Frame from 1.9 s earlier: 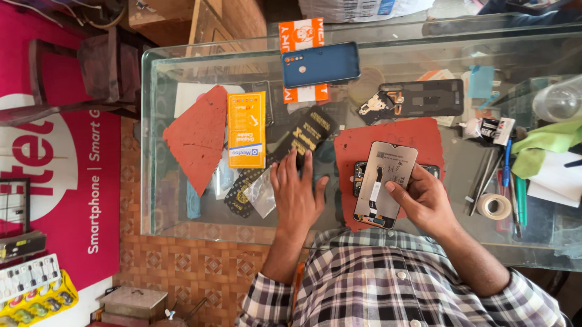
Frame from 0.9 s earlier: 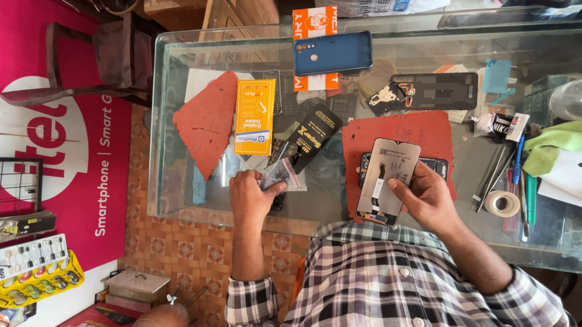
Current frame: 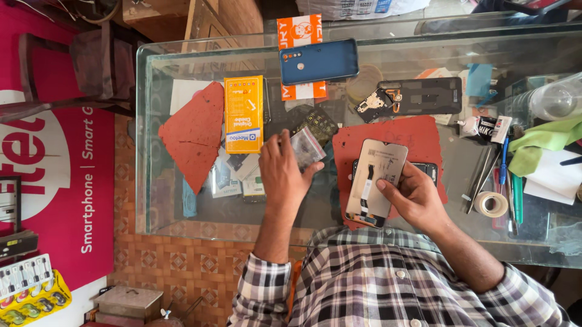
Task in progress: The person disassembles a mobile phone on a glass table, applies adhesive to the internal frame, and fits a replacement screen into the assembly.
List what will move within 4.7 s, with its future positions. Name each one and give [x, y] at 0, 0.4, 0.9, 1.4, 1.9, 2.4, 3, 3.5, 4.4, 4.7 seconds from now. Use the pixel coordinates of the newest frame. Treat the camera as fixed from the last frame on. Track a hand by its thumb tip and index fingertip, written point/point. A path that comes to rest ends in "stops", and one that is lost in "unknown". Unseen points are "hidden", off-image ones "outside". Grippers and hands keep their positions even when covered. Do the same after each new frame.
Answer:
replacement phone screen: [376, 183] [338, 165] [324, 171] stops
small clear zip bag: [306, 147] [307, 159] hidden hidden hidden hidden [310, 163] stops
black and gold screen protector packet: [306, 136] [309, 149] [302, 151] stops
blue phone back cover: [319, 62] [319, 62] [319, 62] [348, 55] [367, 58] stops
orange and white Mercury box: [302, 57] [302, 57] [302, 57] [302, 57] [301, 56] [273, 93] [255, 119] stops
black and white glue tube: [486, 128] [486, 128] [486, 128] [486, 128] [486, 128] [486, 128] [486, 128] [471, 141] [475, 128] [475, 128]
left hand: [322, 163]/[284, 131] [314, 171]/[283, 148] [295, 123]/[286, 105] [352, 78]/[358, 67] [320, 78]/[281, 59] [286, 124]/[254, 101] [258, 149]/[248, 123] [384, 205]/[378, 170] [422, 206]/[423, 174] [423, 205]/[422, 175]
right hand: [380, 183]/[378, 169] [348, 171]/[352, 143] [346, 186]/[348, 163] [397, 195]/[399, 177] [413, 189]/[418, 170] [406, 198]/[418, 166] [441, 173]/[453, 147] [484, 140]/[495, 129] [433, 196]/[430, 178] [432, 195]/[431, 174]

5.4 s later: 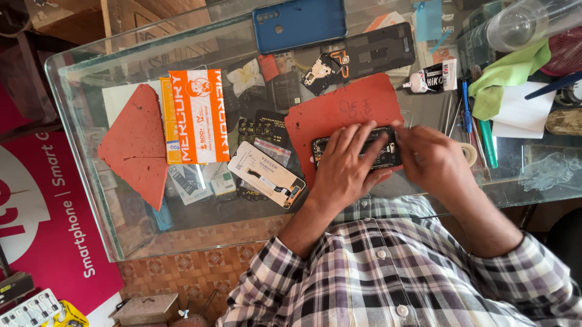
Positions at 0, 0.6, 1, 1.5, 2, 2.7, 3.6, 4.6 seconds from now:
opened phone frame with battery: [356, 152] [370, 150] [362, 182] [363, 202] [355, 185] [356, 152] [349, 144] [348, 145]
left hand: [392, 172]/[380, 131] [378, 181]/[320, 117] [390, 226]/[334, 151] [382, 250]/[343, 175] [367, 223]/[318, 153] [354, 179]/[324, 136] [382, 169]/[372, 133] [377, 161]/[380, 132]
right hand: [405, 148]/[397, 126] [404, 139]/[398, 134] [394, 146]/[379, 145] [400, 162]/[391, 156] [402, 157]/[397, 155] [384, 133]/[392, 119] [382, 135]/[388, 119] [430, 77]/[451, 56]

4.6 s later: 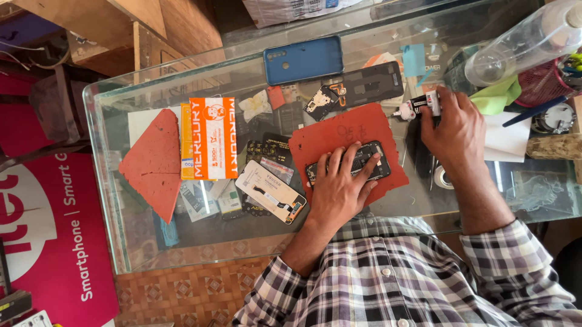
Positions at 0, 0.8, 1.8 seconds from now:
opened phone frame with battery: [348, 166] [347, 166] [366, 168]
black and white glue tube: [419, 106] [412, 122] [412, 122]
left hand: [375, 183]/[378, 155] [373, 182]/[377, 153] [375, 189]/[349, 143]
right hand: [423, 108]/[440, 90] [400, 149]/[391, 140] [477, 250]/[477, 228]

